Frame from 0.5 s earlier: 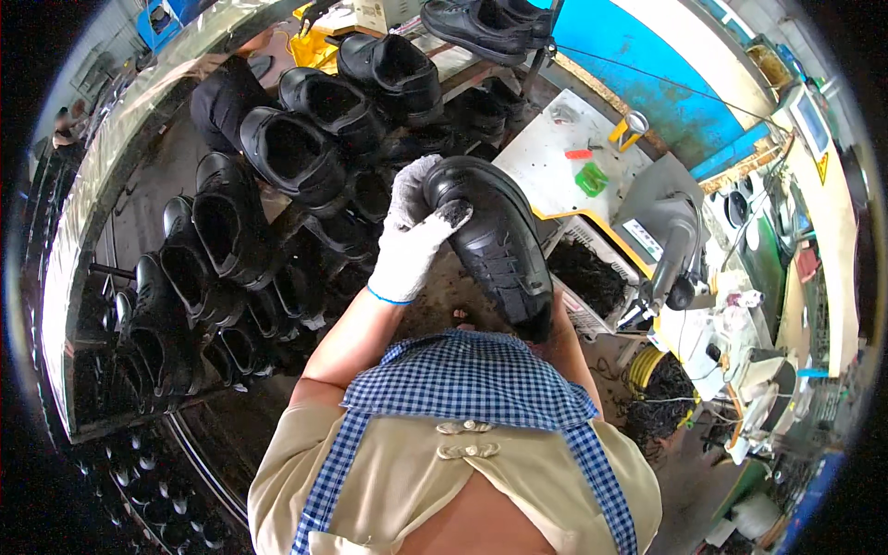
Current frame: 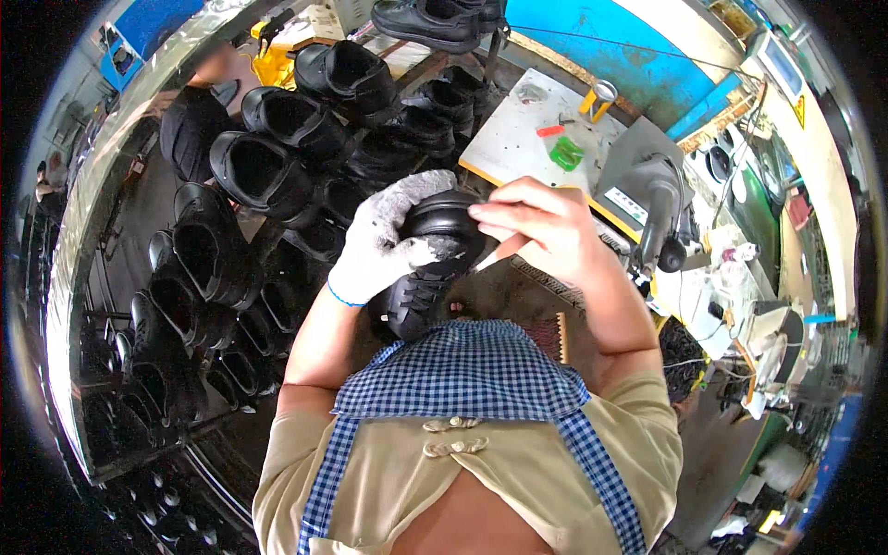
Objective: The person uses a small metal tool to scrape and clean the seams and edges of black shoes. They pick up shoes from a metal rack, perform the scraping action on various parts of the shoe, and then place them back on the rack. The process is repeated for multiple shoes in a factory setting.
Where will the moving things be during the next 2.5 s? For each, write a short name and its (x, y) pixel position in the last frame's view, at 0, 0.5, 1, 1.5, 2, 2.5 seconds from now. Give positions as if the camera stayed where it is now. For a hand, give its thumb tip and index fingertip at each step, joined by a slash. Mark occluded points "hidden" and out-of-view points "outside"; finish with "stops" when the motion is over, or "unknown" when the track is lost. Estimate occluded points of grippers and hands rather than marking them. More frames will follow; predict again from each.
black lace-up shoe: (431, 264) (431, 278) (447, 278) (449, 274) (459, 201) (516, 172)
metal scraping knife with yellow handle: (502, 251) (480, 272) (499, 278) (504, 268) (527, 227) hidden
left hand: (447, 251)/(442, 183) (465, 277)/(470, 210) (476, 277)/(487, 215) (483, 274)/(497, 215) (417, 145)/(404, 121) (415, 121)/(417, 110)
right hand: (496, 235)/(485, 213) (499, 253)/(505, 238) (518, 255)/(520, 247) (520, 256)/(526, 237) (530, 283)/(534, 221) (582, 229)/(567, 213)

